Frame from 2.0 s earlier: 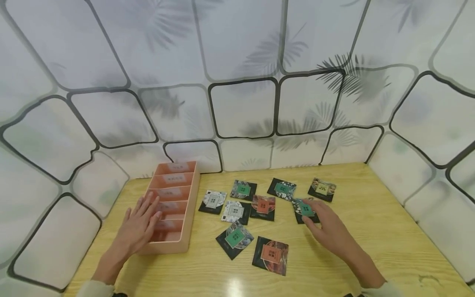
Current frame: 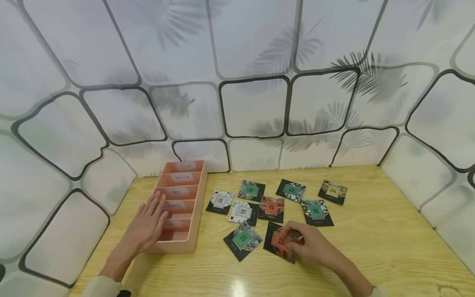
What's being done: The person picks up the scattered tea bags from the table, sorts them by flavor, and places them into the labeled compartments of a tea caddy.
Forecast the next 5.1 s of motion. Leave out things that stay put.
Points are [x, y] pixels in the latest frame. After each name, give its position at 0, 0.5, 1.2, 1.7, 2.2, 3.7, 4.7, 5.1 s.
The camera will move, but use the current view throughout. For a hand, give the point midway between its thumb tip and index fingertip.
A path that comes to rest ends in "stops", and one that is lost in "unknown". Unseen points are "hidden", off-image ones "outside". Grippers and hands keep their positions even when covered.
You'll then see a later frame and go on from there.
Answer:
red and black tea bag: [281, 243] [285, 229] [285, 213] [280, 209] [275, 206] [222, 198] [183, 193] [179, 196]
right hand: [284, 240] [283, 225] [285, 208] [284, 205] [278, 204] [227, 194] [188, 189] [185, 193]

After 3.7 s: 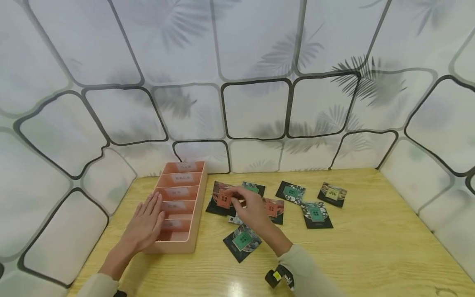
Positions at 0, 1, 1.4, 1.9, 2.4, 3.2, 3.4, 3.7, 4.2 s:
red and black tea bag: [222, 199] [183, 194] [180, 196] [179, 207] [177, 212] stops
right hand: [227, 195] [188, 190] [185, 194] [184, 203] [185, 208] [218, 199] [225, 205] [233, 215] [237, 228]

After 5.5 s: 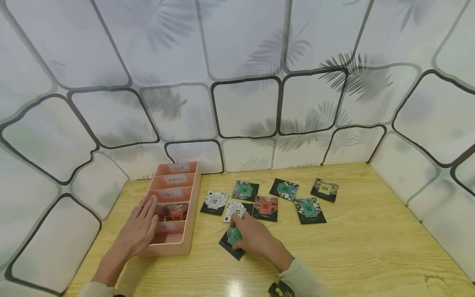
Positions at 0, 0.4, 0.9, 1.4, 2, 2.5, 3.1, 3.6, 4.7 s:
green and black tea bag: [235, 239] [239, 229] [241, 220] [246, 210] [253, 196] [251, 191] [220, 196] [196, 189] [177, 185]
right hand: [231, 237] [235, 228] [240, 219] [242, 209] [251, 193] [252, 189] [224, 192] [200, 185] [183, 180]

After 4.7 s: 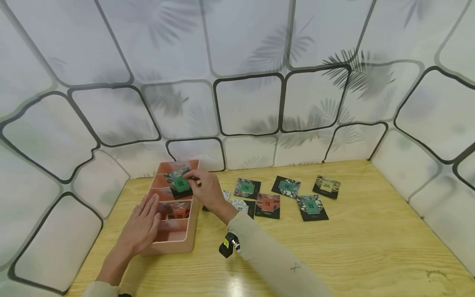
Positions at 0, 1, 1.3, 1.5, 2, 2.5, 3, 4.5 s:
green and black tea bag: [180, 183] [179, 194] stops
right hand: [186, 179] [185, 189] [190, 188] [195, 185] [206, 183] [234, 177] [274, 168] [339, 172]

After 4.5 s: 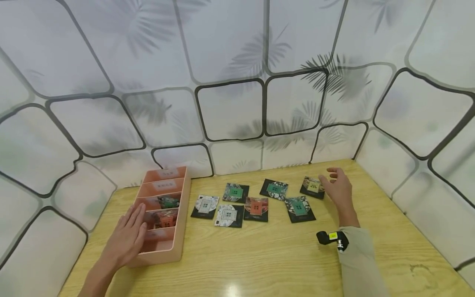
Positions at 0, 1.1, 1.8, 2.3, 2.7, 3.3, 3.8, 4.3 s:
yellow and black tea bag: [313, 187] [316, 187] [321, 185] [314, 180] [307, 174] [285, 172] [268, 178] [248, 174]
right hand: [324, 172] [316, 184] [323, 180] [317, 178] [312, 172] [289, 170] [271, 176] [251, 172]

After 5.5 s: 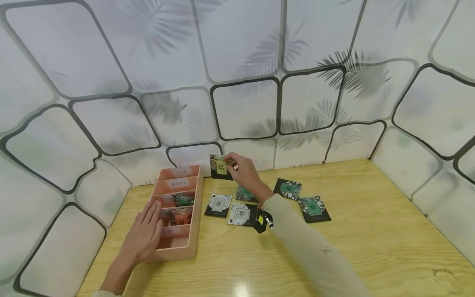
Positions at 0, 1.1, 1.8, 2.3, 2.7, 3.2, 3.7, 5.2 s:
yellow and black tea bag: [221, 167] [196, 160] [187, 161] [183, 165] [185, 174] stops
right hand: [224, 164] [202, 156] [193, 158] [189, 161] [189, 168] [195, 164] [212, 167] [273, 184]

